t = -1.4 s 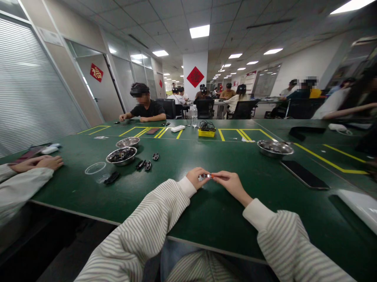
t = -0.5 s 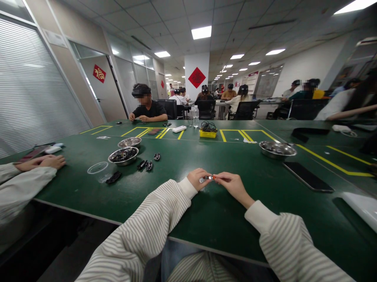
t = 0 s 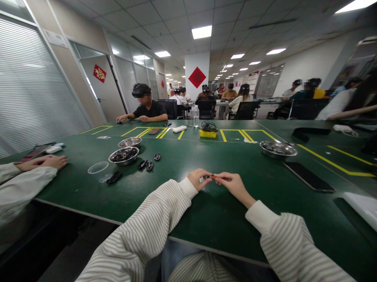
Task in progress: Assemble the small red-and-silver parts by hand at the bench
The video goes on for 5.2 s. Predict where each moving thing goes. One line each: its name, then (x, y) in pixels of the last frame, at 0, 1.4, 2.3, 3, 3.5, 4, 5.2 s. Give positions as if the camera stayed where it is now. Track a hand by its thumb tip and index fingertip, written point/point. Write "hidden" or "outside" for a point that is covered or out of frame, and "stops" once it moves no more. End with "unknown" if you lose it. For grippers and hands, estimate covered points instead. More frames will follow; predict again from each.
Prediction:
small black-and-silver metal part: (205, 179) (198, 177) (196, 177) (202, 184) (207, 185) (203, 183) (204, 180)
small red plastic cap: (216, 179) (203, 173) (174, 164) (193, 176) (211, 187) (212, 185) (213, 180)
left hand: (212, 180)/(212, 177) (202, 175)/(204, 172) (197, 177)/(198, 174) (184, 167)/(185, 165) (212, 192)/(214, 181) (208, 187)/(209, 184) (211, 183)/(212, 179)
right hand: (216, 180)/(214, 178) (213, 184)/(208, 174) (219, 180)/(214, 181) (225, 185)/(225, 189) (220, 181)/(215, 182) (213, 185)/(211, 184) (215, 181)/(213, 180)

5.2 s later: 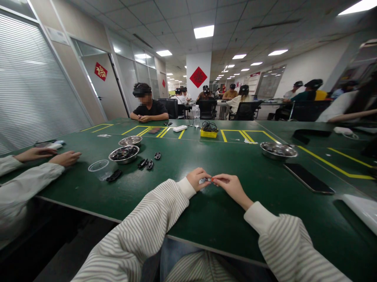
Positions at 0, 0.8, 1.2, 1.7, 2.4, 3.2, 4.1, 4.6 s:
small red plastic cap: (213, 180) hidden hidden (176, 163) (198, 170) (211, 184) (212, 179) (213, 178)
left hand: (211, 183)/(211, 179) (183, 163)/(183, 162) (175, 164)/(176, 162) (204, 185)/(205, 180) (199, 173)/(201, 170) (206, 186)/(207, 182) (210, 181)/(211, 177) (210, 181)/(212, 176)

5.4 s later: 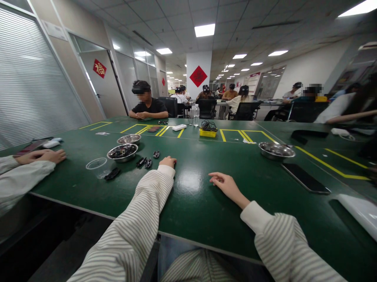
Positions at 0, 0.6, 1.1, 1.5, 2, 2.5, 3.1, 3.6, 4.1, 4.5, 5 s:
small red plastic cap: (189, 168) (175, 163) (192, 171) (208, 180) (208, 183) (211, 178) (210, 178) (194, 171) (182, 165) (173, 162) (188, 167)
left hand: (175, 163)/(176, 162) (201, 181)/(202, 177) (180, 164)/(181, 163) (208, 182)/(210, 181) (205, 186)/(204, 182) (208, 180)/(208, 177) (208, 180)/(210, 175) (175, 162)/(177, 160) (174, 165)/(174, 164) (196, 177)/(199, 172) (174, 162)/(174, 160)

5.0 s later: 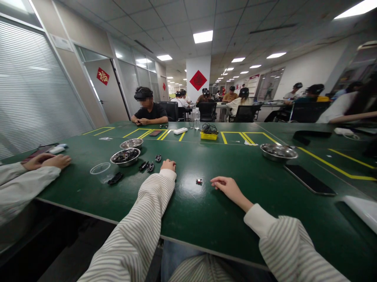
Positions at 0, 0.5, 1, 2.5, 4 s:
small red plastic cap: (190, 171) (208, 178) (209, 184) (212, 179) hidden
left hand: (175, 166)/(176, 164) (205, 181)/(210, 178) (202, 185)/(203, 178) (209, 181)/(211, 178) (176, 166)/(177, 166)

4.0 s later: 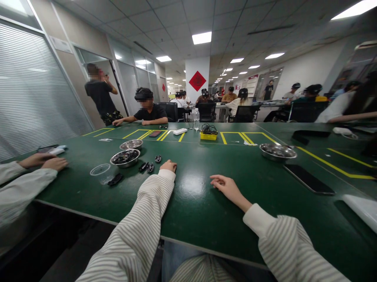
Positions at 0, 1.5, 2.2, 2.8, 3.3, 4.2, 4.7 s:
left hand: (176, 167)/(176, 166) (177, 168)/(179, 168) (186, 170)/(189, 167) (205, 184)/(205, 175) (205, 183)/(206, 181) (208, 187)/(208, 181) (206, 186)/(208, 182)

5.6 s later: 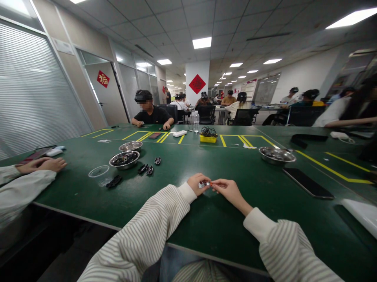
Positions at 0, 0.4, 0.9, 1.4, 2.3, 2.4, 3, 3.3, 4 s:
left hand: (209, 187)/(210, 182) (209, 187)/(212, 184) (175, 168)/(177, 168) (174, 170)/(174, 169) (180, 169)/(180, 165) (175, 168)/(175, 166) (206, 185)/(208, 184) (206, 188)/(207, 181) (206, 188)/(207, 185)

